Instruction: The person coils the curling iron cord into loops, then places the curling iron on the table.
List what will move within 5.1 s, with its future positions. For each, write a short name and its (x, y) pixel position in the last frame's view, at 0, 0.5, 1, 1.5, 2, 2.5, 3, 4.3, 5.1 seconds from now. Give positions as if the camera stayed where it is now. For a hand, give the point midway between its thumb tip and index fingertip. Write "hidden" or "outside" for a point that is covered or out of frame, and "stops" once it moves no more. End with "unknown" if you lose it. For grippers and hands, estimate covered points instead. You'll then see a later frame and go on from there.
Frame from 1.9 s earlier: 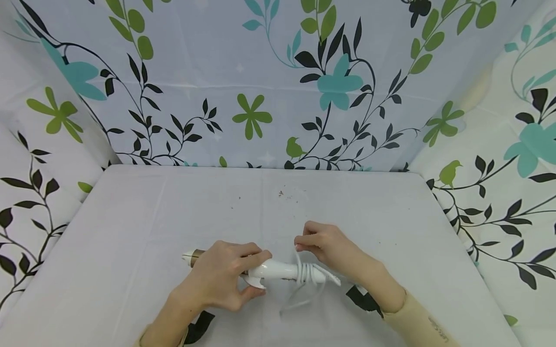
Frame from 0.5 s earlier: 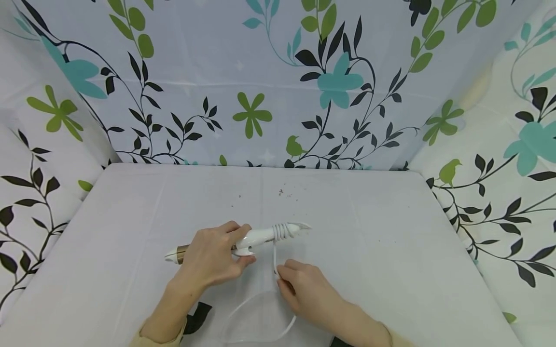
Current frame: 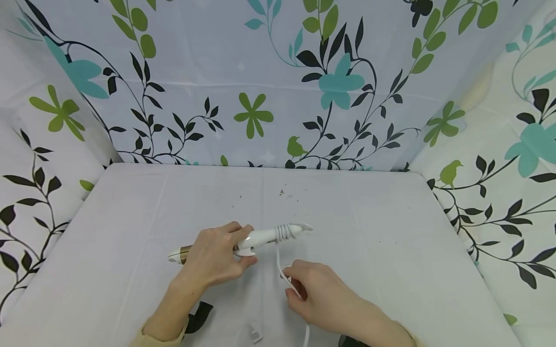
white and gold curling iron with cord: (248, 241) (247, 244) (248, 247) (252, 253) (254, 254) (256, 238) (257, 227) (257, 219) (256, 217)
left hand: (250, 246) (248, 248) (249, 252) (253, 257) (254, 259) (258, 245) (259, 234) (259, 225) (256, 223)
right hand: (285, 291) (292, 272) (293, 243) (299, 232) (294, 230) (287, 226) (287, 234) (279, 251) (270, 280)

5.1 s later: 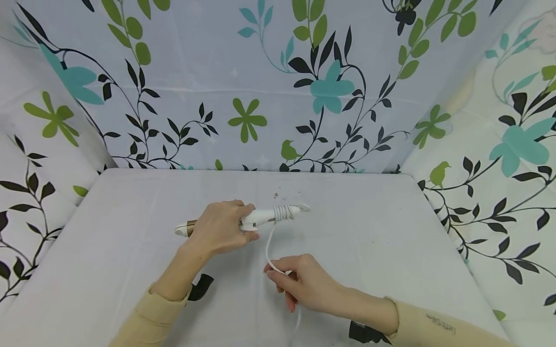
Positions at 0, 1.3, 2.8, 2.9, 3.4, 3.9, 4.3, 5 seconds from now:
white and gold curling iron with cord: (250, 219) (256, 249) (256, 237) (254, 235) (251, 227) (250, 225) (252, 226) (255, 233)
left hand: (251, 225) (255, 253) (257, 243) (256, 241) (252, 233) (252, 231) (252, 232) (254, 238)
right hand: (264, 280) (285, 228) unknown

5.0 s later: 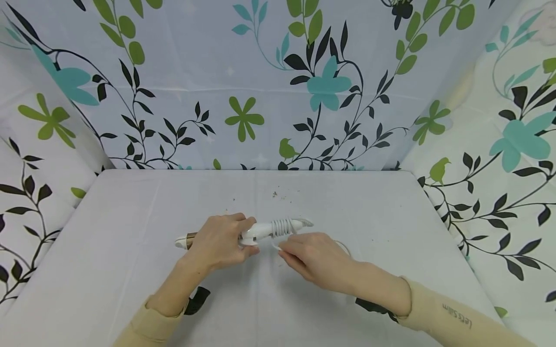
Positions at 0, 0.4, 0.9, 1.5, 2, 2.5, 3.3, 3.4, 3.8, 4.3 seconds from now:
white and gold curling iron with cord: (252, 233) (253, 241) (257, 255) (262, 265) (261, 256) (259, 246) (256, 232) stops
left hand: (252, 238) (253, 245) (258, 260) (261, 271) (261, 261) (261, 252) (258, 239) (258, 238) (256, 234) (253, 235)
right hand: (278, 256) (279, 248) (282, 240) (285, 243) (280, 240) (279, 247) (269, 259) (269, 262) (270, 272) (278, 275)

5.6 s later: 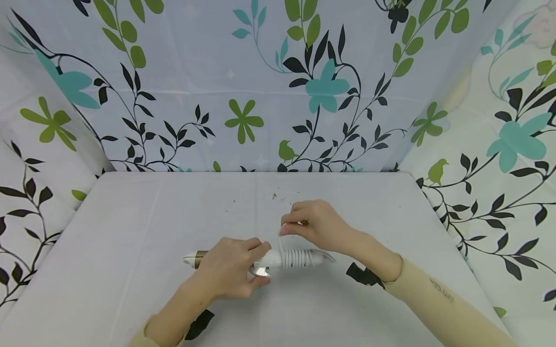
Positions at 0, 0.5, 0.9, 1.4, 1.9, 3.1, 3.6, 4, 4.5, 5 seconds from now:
white and gold curling iron with cord: (264, 259) (263, 258) (264, 255) (259, 244) (254, 237) (256, 241) (260, 252) (262, 260) (266, 270) (267, 262)
left hand: (265, 264) (264, 263) (264, 258) (259, 248) (256, 242) (255, 247) (261, 254) (263, 264) (267, 276) (269, 268)
right hand: (278, 234) (278, 238) (274, 241) (278, 249) (267, 257) (284, 275) (276, 264) (273, 247) stops

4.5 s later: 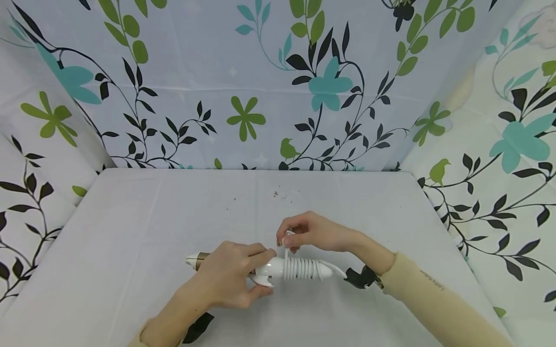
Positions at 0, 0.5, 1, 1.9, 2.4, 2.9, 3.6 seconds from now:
white and gold curling iron with cord: (268, 268) (269, 260) (267, 249) (273, 243) stops
left hand: (268, 275) (271, 266) (269, 254) (274, 246) (270, 248) (268, 242) (267, 236)
right hand: (277, 244) (274, 245) (274, 251) (280, 259) (285, 264) stops

